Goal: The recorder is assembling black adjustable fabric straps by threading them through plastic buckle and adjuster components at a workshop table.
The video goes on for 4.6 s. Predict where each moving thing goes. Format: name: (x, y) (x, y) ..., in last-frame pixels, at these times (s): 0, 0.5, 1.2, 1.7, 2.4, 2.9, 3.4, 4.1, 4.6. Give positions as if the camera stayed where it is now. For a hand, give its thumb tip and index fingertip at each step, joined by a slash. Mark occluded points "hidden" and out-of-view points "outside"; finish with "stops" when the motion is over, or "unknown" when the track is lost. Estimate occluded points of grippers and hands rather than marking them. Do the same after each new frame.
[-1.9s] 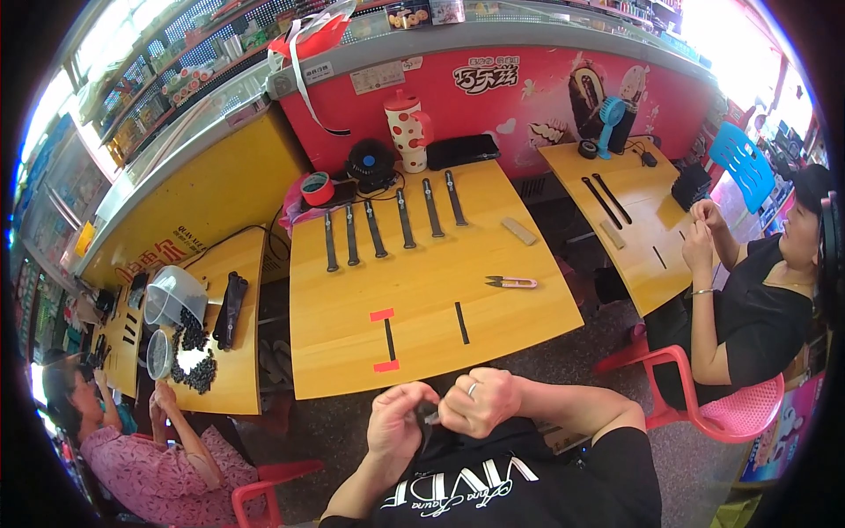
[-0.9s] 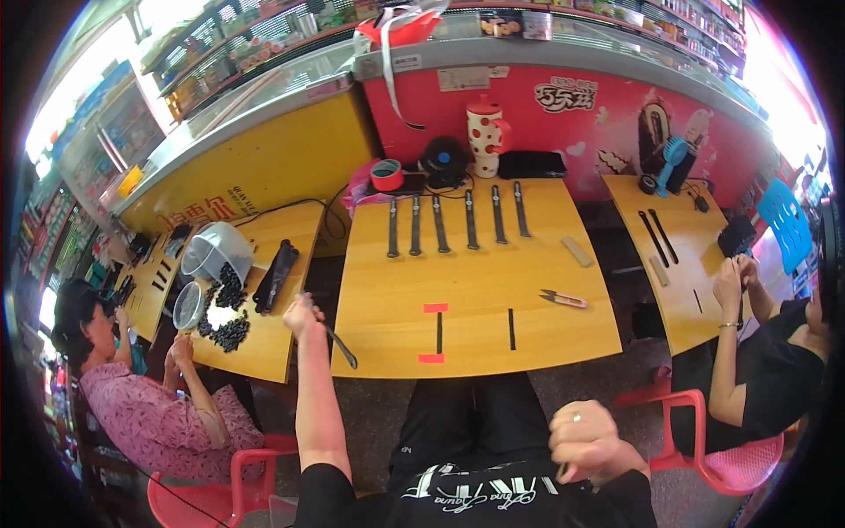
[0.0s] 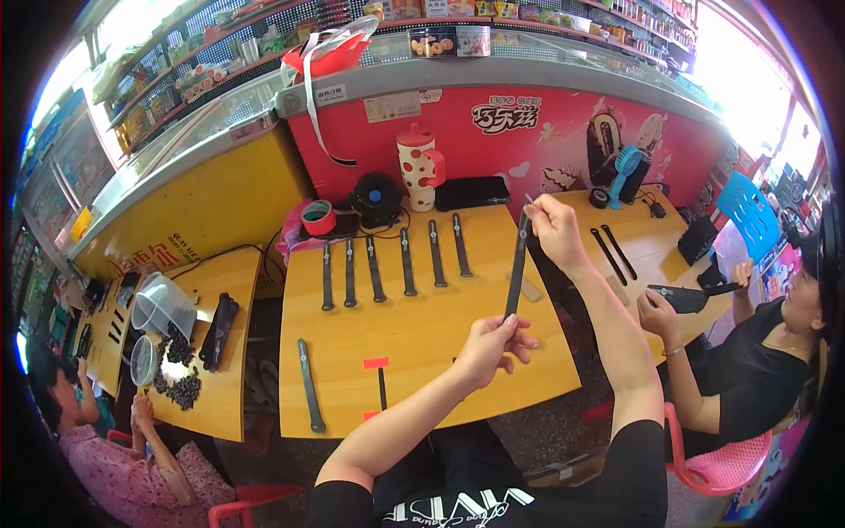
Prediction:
black fabric strap with white logo: (310, 387) (310, 387) (310, 387) (312, 391) (337, 407) (396, 452) (397, 450) (402, 427) (424, 445)
black fabric strap with white logo: (518, 268) (484, 247) stops
thin metal needle tool: (529, 199) (477, 204) hidden hidden (432, 420) (413, 420) (414, 419) (418, 424) hidden
left hand: (515, 315)/(529, 328) (488, 266)/(501, 273) (502, 305)/(510, 312) (310, 360)/(301, 350) (336, 388)/(340, 386) (390, 415)/(410, 417) (391, 416)/(410, 419) (406, 425)/(413, 427) (416, 444)/(421, 450)
right hand: (527, 206)/(533, 218) (478, 207)/(486, 210) (481, 214)/(486, 212) (495, 306)/(490, 307) (444, 423)/(436, 420) (429, 432)/(427, 426) (434, 433)/(427, 422) (444, 436)/(431, 417) (476, 422)/(476, 415)

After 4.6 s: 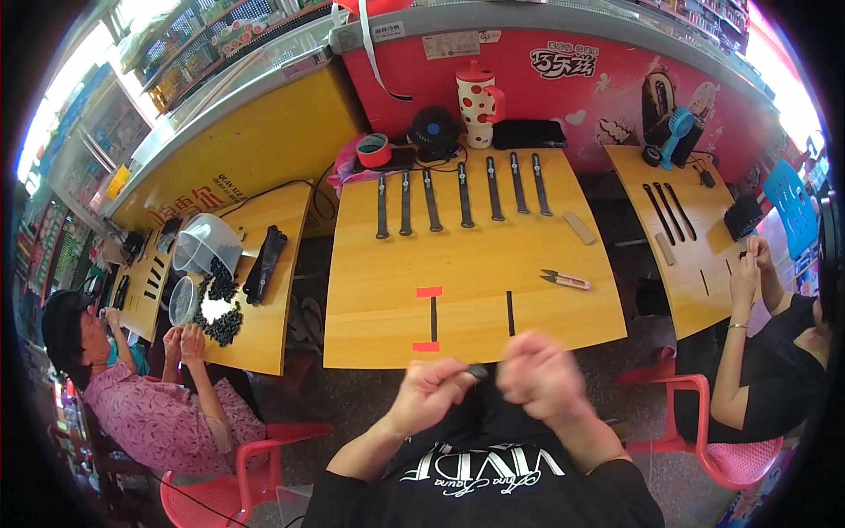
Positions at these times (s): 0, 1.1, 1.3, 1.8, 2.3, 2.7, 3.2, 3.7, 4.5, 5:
black fabric strap with white logo: (471, 376) (457, 358) (458, 359) (462, 372) (458, 389) (455, 410) (446, 411) (445, 417) (440, 414) (442, 422)
left hand: (464, 374)/(468, 381) (455, 356)/(468, 356) (456, 360)/(463, 360) (460, 371)/(467, 367) (454, 376)/(468, 364) (443, 372)/(454, 379) (440, 392)/(447, 399) (438, 400)/(438, 411) (435, 406)/(437, 412) (436, 417)/(439, 422)
right hand: (530, 350)/(530, 343) (485, 357)/(486, 353) (477, 361)/(485, 352) (469, 372)/(488, 365) (472, 373)/(490, 373) (457, 398)/(477, 392) (456, 405)/(472, 399) (451, 414)/(473, 404) (446, 418)/(465, 409) (450, 428)/(466, 418)

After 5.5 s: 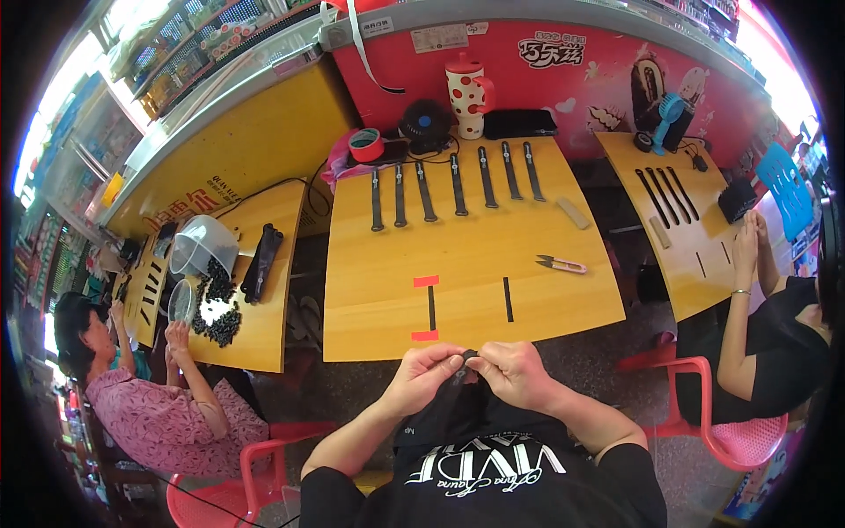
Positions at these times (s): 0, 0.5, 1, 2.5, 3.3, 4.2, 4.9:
black fabric strap with white logo: (458, 379) (457, 379) (455, 404) (337, 316) (344, 287) (344, 287) (294, 348)
black fabric strap with white logo: hidden hidden hidden hidden (388, 298) (348, 210) (348, 210)
left hand: (461, 358)/(473, 360) (462, 357)/(474, 360) (463, 365)/(470, 373) (308, 274)/(312, 282) (385, 288)/(393, 296) (332, 204)/(330, 209) (302, 313)/(308, 316)
right hand: (471, 364)/(486, 369) (473, 362)/(494, 360) (475, 370)/(498, 370) (489, 484)/(508, 457) (495, 301)/(507, 307) (522, 301)/(529, 304) (531, 287)/(534, 289)

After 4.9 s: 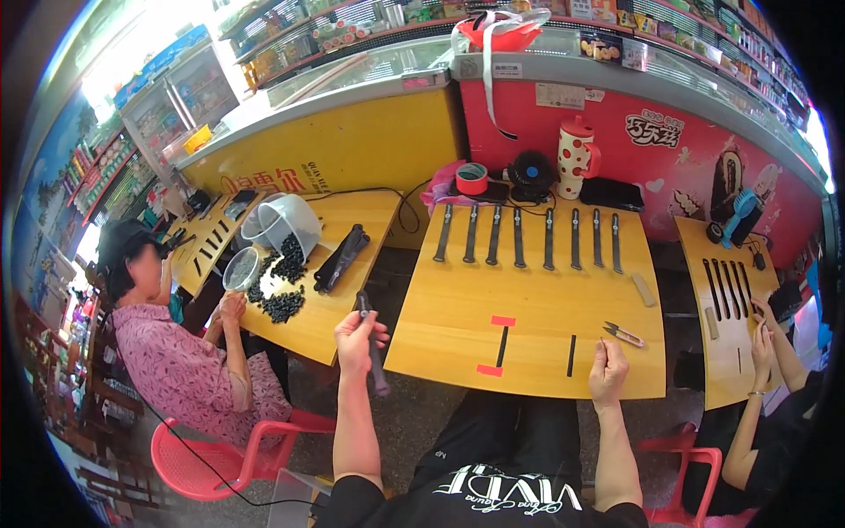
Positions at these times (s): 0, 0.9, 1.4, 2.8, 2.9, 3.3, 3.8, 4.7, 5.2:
black fabric strap with white logo: (372, 346) (515, 402) (516, 389) (537, 415) (520, 419) (520, 392) (525, 395) (530, 399) (529, 403)
thin metal needle tool: hidden (520, 379) (519, 384) hidden hidden (534, 390) (529, 391) (531, 394) hidden
left hand: (375, 315)/(380, 319) (504, 370)/(517, 379) (507, 380)/(512, 385) (517, 416)/(513, 426) (491, 416)/(488, 427) (503, 392)/(511, 393) (507, 398)/(515, 396) stops
right hand: (594, 347)/(596, 349) (528, 397)/(529, 385) (530, 404)/(534, 388) (524, 425)/(542, 402) (595, 384)/(596, 389) (531, 402)/(534, 394) (534, 397)/(535, 390) (538, 400)/(539, 395) (537, 408)/(535, 400)

